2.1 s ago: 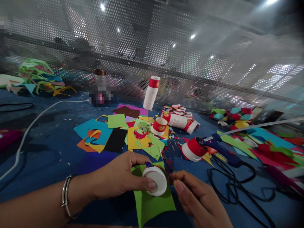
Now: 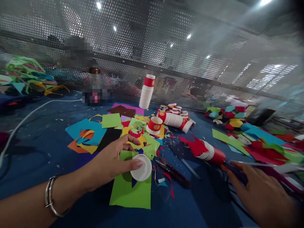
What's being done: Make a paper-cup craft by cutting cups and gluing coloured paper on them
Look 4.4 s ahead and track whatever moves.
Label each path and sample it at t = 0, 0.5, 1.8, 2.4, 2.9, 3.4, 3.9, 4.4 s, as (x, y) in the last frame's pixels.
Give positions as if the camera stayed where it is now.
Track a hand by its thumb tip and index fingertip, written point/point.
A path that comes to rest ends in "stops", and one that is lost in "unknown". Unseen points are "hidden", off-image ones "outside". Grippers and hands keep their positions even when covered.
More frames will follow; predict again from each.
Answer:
cut white paper cup base: (141, 168) (142, 170) (145, 184) (146, 179) (139, 158) (144, 166) (143, 168) (145, 168)
light green paper sheet: (132, 184) (132, 187) (132, 193) (134, 186) (129, 170) (134, 175) (134, 173) (137, 175)
small dark red scissors: (173, 173) (173, 173) (173, 173) (173, 173) (171, 172) (179, 170) (179, 184) (170, 181)
blue hot glue gun: (235, 171) (221, 164) (218, 171) stops
red and white cup stack with jagged top: (205, 151) (197, 148) stops
left hand: (145, 162)/(139, 146) (145, 165)/(140, 147) (148, 185)/(145, 161) (146, 180)/(145, 168) (141, 152)/(142, 149) (146, 162)/(146, 153) (145, 164)/(145, 157) (148, 166)/(147, 154)
right hand: (230, 169)/(232, 163) (215, 166)/(217, 161) (158, 184)/(154, 179) (161, 182)/(158, 180) (173, 176)/(172, 174) (183, 175)/(183, 177) (180, 179)/(177, 185) (172, 182)/(168, 191)

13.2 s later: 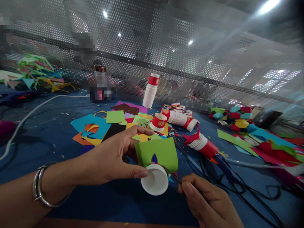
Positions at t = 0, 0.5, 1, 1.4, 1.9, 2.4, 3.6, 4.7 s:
cut white paper cup base: (155, 180) (154, 180) (153, 184) (152, 183) (152, 184) (153, 181) (157, 175) (148, 151)
light green paper sheet: (157, 154) (159, 156) (159, 157) (159, 158) (159, 158) (162, 157) (168, 154) (157, 135)
small dark red scissors: (177, 179) (176, 180) (175, 182) (174, 182) (174, 182) (174, 180) (177, 176) (164, 141)
left hand: (155, 175)/(156, 135) (154, 174)/(156, 131) (155, 177)/(159, 134) (153, 176)/(159, 132) (154, 177)/(161, 133) (149, 182)/(154, 137) (153, 171)/(154, 128) (150, 142)/(142, 125)
right hand: (182, 181)/(180, 197) (181, 182)/(179, 197) (180, 184)/(179, 200) (179, 182)/(178, 198) (180, 185)/(179, 200) (180, 183)/(179, 200) (186, 180)/(183, 196) (161, 144)/(164, 147)

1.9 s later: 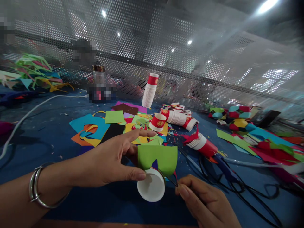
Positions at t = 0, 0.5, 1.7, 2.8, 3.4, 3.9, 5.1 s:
cut white paper cup base: (151, 185) (152, 181) (156, 175) (147, 151) (147, 156) (141, 148) (142, 141)
light green paper sheet: (158, 158) (161, 157) (167, 154) (156, 135) (157, 148) (154, 139) (154, 130)
small dark red scissors: (173, 182) (174, 180) (176, 176) (163, 141) (160, 145) (170, 142) (161, 144)
left hand: (153, 178)/(160, 133) (148, 183)/(153, 137) (152, 171)/(153, 128) (148, 142)/(141, 125) (150, 150)/(145, 128) (146, 136)/(137, 124) (142, 128)/(130, 121)
right hand: (179, 185)/(178, 200) (179, 183)/(178, 200) (185, 180)/(182, 196) (160, 144)/(163, 147) (158, 150)/(160, 150) (163, 143)/(167, 150) (164, 140)/(163, 154)

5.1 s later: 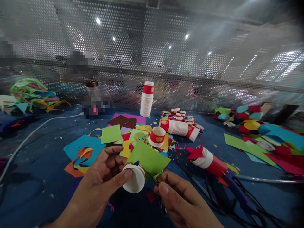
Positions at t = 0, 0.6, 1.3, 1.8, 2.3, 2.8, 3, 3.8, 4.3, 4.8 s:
cut white paper cup base: (133, 178) (136, 181) (135, 183) (132, 184) (133, 187) (134, 190) (133, 191) (133, 196) (130, 203) (129, 197)
light green paper sheet: (148, 160) (151, 161) (150, 162) (149, 163) (150, 165) (151, 169) (151, 170) (150, 174) (148, 182) (148, 182)
small dark red scissors: (156, 181) (158, 180) (157, 182) (156, 183) (157, 184) (156, 186) (156, 187) (155, 190) (154, 193) (155, 191)
left hand: (132, 165)/(122, 148) (133, 170)/(125, 154) (135, 173)/(125, 156) (135, 173)/(125, 155) (136, 177)/(126, 158) (137, 184)/(128, 161) (136, 184)/(127, 158) (138, 191)/(130, 159) (139, 198)/(134, 158) (137, 191)/(129, 155)
right hand: (158, 180)/(159, 193) (158, 181)/(159, 192) (158, 183)/(159, 195) (157, 184)/(161, 198) (158, 187)/(163, 201) (158, 190)/(164, 202) (157, 190)/(163, 200) (155, 192)/(162, 205) (153, 197)/(161, 208) (155, 193)/(162, 205)

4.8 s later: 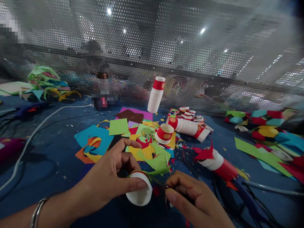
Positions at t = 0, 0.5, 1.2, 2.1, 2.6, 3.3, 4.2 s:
cut white paper cup base: (139, 188) (140, 189) (130, 164) (126, 151) (135, 191) (133, 193) (131, 196)
light green paper sheet: (156, 176) (155, 176) (120, 184) (124, 213) stops
blue hot glue gun: (247, 195) (247, 195) (247, 195) (247, 195) (251, 196) (250, 181) (234, 143)
red and white cup stack with jagged top: (217, 163) (217, 163) (217, 163) (217, 163) (217, 163) (215, 162) (205, 152)
left hand: (148, 183)/(138, 148) (150, 183)/(139, 149) (136, 150)/(133, 147) (130, 146)/(128, 142) (139, 179)/(141, 172) (138, 185)/(139, 171) (137, 185)/(140, 175)
right hand: (164, 187)/(170, 200) (163, 185)/(169, 198) (164, 185)/(169, 185) outside/(139, 206) (247, 206)/(252, 192) (252, 191)/(249, 181) (249, 160)/(246, 147)

